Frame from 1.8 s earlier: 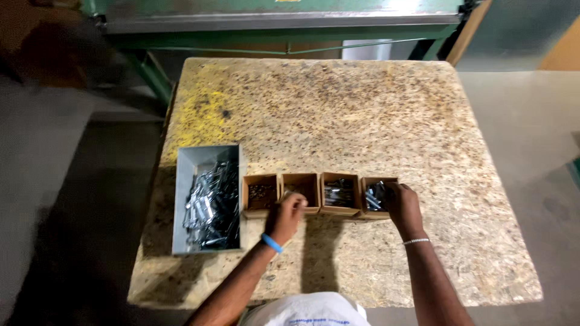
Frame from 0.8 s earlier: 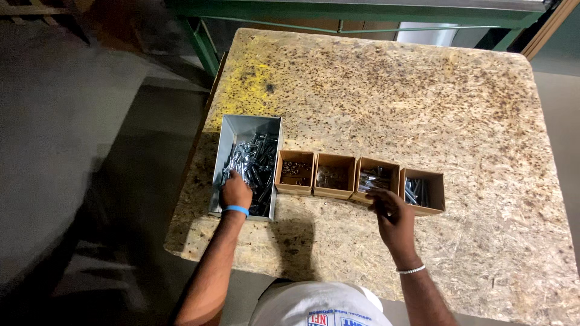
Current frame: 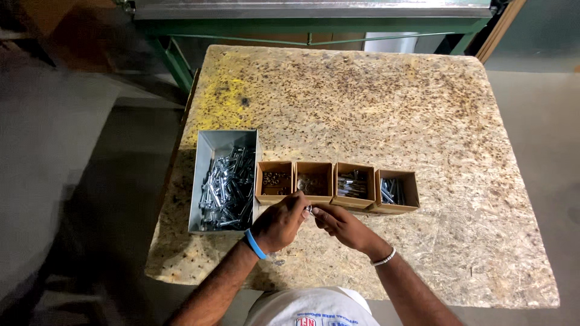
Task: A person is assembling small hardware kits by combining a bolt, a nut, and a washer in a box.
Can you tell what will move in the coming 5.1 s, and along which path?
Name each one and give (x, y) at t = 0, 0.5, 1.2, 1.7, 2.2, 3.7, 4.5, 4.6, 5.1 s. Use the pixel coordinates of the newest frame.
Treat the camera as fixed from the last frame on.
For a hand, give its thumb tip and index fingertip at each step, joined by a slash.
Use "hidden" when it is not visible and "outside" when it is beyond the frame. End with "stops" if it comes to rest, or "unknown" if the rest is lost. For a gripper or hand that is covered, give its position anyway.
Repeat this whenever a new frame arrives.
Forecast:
silver bolt: (310, 209) (311, 189) (309, 174) (311, 178) (317, 179) hidden hidden hidden hidden
silver bolt: hidden hidden hidden hidden hidden hidden (261, 182) (286, 202) (306, 203)
left hand: (308, 208)/(308, 209) (308, 181)/(301, 190) (305, 164)/(300, 177) (303, 164)/(299, 179) (290, 168)/(282, 176) (236, 190)/(233, 185) (260, 187)/(254, 178) (281, 204)/(281, 198) (299, 193)/(294, 204)
right hand: (316, 209)/(304, 219) (319, 192)/(313, 186) (309, 182)/(306, 175) (314, 183)/(314, 177) (327, 188)/(320, 169) (370, 183)/(367, 174) (305, 203)/(306, 184) (295, 206)/(291, 185) (307, 212)/(309, 195)

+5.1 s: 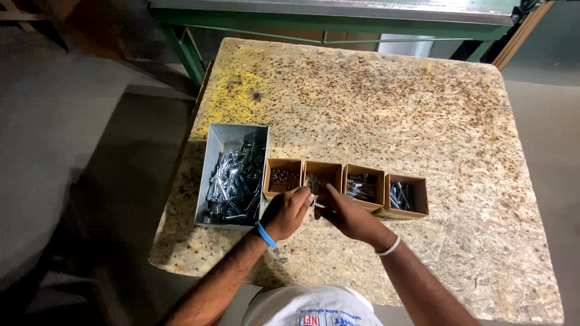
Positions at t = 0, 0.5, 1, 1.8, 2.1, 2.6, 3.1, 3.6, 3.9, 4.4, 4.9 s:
silver bolt: (317, 205) (317, 188) (317, 182) (318, 184) (317, 182) (329, 182) (330, 185) (387, 209) (414, 195) hidden hidden
left hand: (311, 194)/(304, 205) (307, 170)/(302, 188) (313, 170)/(305, 186) (308, 167)/(305, 186) (308, 168)/(303, 185) (284, 181)/(281, 180) (294, 179)/(292, 178) (348, 190)/(347, 188) (348, 191)/(351, 187) (236, 186)/(231, 181) (249, 179)/(245, 179)
right hand: (317, 214)/(321, 197) (320, 200)/(321, 188) (318, 188)/(313, 187) (320, 189)/(319, 173) (324, 188)/(316, 183) (327, 186)/(324, 174) (332, 194)/(333, 188) (387, 219)/(384, 206) (410, 197)/(408, 190) (365, 194)/(370, 179) (315, 211)/(314, 197)

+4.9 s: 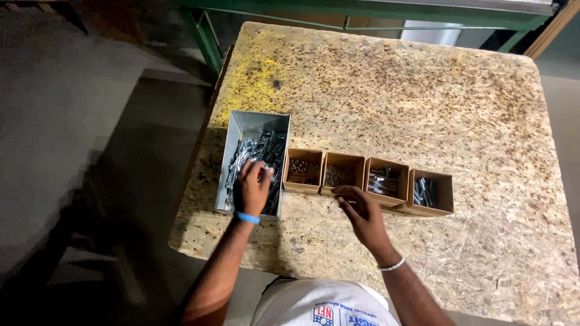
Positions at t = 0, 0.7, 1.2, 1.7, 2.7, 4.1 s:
silver bolt: (266, 169) (335, 189) (324, 174) (316, 163) (324, 162) (391, 178)
left hand: (271, 167)/(266, 167) (327, 188)/(337, 182) (318, 165)/(315, 176) (309, 157)/(311, 161) (319, 159)/(322, 161) (300, 196)/(299, 192)
right hand: (339, 202)/(338, 188) (341, 192)/(335, 200) (329, 178)/(329, 184) (324, 168)/(318, 166) (328, 166)/(323, 163) (391, 183)/(386, 178)

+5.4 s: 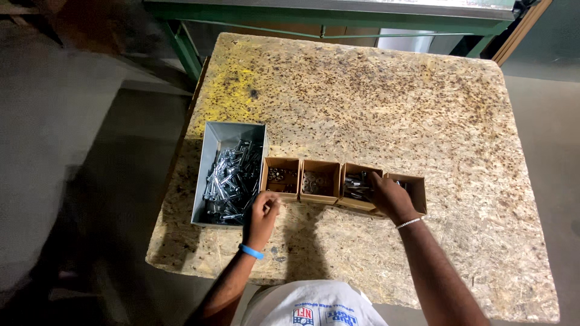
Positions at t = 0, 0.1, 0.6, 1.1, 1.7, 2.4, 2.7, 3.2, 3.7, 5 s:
silver bolt: (372, 178) (375, 176) (408, 183) hidden hidden hidden hidden hidden hidden hidden
silver bolt: hidden hidden hidden hidden (259, 202) (312, 205) (311, 189) (303, 174) (320, 178) (397, 180)
left hand: (279, 200)/(280, 200) (271, 203)/(274, 201) (222, 195)/(220, 193) (237, 195)/(232, 188) (257, 200)/(258, 197) (309, 202)/(307, 204) (308, 181)/(310, 185) (295, 171)/(297, 175) (287, 174)/(280, 174) (267, 190)/(265, 189)
right hand: (369, 193)/(371, 184) (374, 191)/(375, 187) (411, 182)/(407, 181) (388, 188)/(385, 179) (310, 218)/(306, 199) (316, 208)/(313, 218) (318, 194)/(313, 191) (310, 179)/(305, 178) (321, 187)/(324, 171) (400, 189)/(398, 178)

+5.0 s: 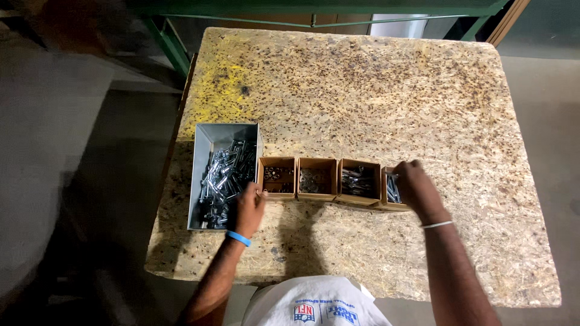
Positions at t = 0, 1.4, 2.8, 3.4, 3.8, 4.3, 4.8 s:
silver bolt: hidden (237, 179) (308, 211) (305, 209) (300, 209) (316, 193) (328, 185)
left hand: (263, 194)/(262, 192) (242, 175)/(235, 184) (304, 205)/(304, 203) (298, 205)/(298, 211) (293, 203)/(293, 211) (277, 174)/(272, 188) (285, 191)/(282, 186)
right hand: (398, 183)/(396, 173) (367, 185)/(363, 181) (310, 208)/(309, 221) (308, 216)/(306, 212) (303, 217)/(303, 211) (316, 205)/(318, 188) (327, 193)/(326, 190)

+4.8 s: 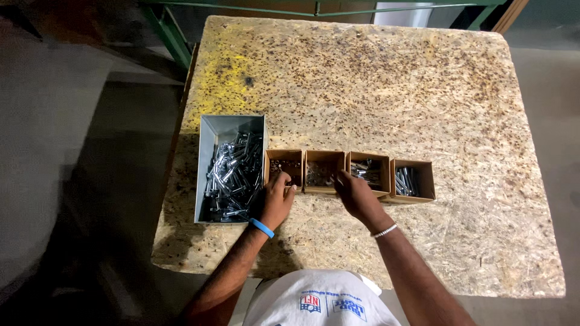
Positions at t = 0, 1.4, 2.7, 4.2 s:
silver bolt: (336, 179) (409, 172) hidden hidden
silver bolt: hidden hidden (234, 180) (310, 187)
left hand: (293, 185)/(290, 180) (233, 205)/(224, 195) (241, 182)/(234, 177) (304, 172)/(299, 192)
right hand: (335, 187)/(334, 184) (415, 173)/(410, 167) (318, 208)/(314, 200) (314, 191)/(310, 193)

